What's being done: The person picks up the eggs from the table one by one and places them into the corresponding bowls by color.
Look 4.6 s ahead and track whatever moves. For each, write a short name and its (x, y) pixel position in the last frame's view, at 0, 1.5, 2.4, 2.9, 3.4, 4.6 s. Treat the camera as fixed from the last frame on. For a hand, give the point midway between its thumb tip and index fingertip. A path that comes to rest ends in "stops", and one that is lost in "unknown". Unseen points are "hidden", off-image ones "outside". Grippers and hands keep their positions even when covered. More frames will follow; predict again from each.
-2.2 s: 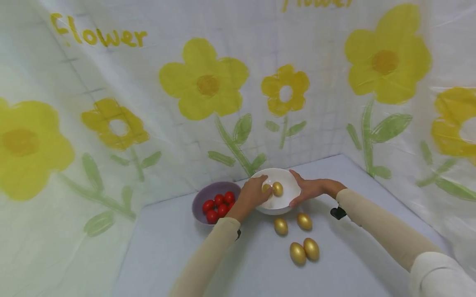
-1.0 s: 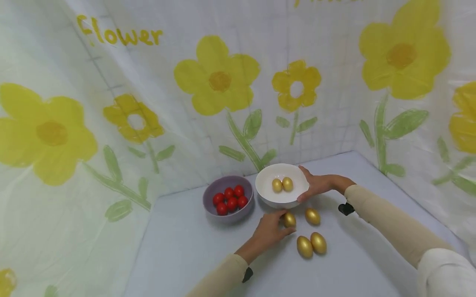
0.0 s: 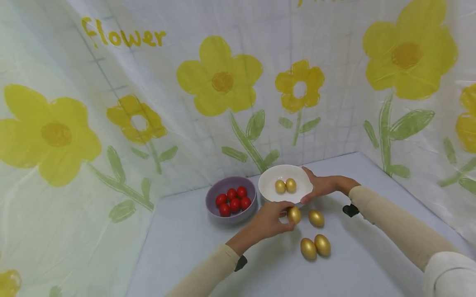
golden egg: (295, 215) (274, 190) stops
golden egg: (308, 248) (308, 248) (308, 248) (308, 248) (310, 249) (277, 191)
left hand: (292, 217) (268, 192) (300, 178) (315, 225) (311, 249) (276, 193)

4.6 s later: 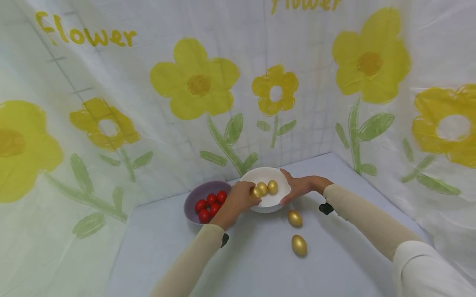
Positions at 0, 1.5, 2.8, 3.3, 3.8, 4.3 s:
golden egg: (299, 245) (299, 245) (298, 244) (296, 236) (279, 204) (264, 189)
left hand: (255, 195) (262, 190) (300, 246) (298, 238) (279, 208) (264, 193)

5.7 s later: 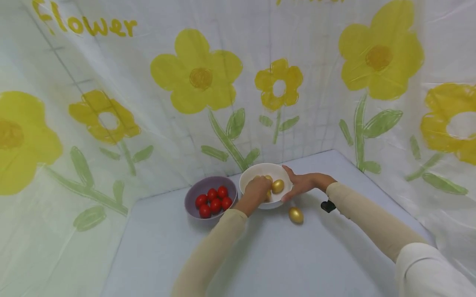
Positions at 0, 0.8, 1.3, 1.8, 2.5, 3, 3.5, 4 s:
golden egg: (296, 215) (296, 215) (295, 214) (295, 214) (285, 194) (252, 182) (258, 182) (260, 182)
left hand: (264, 193) (306, 210) (297, 216) (297, 215) (286, 196) (249, 183) stops

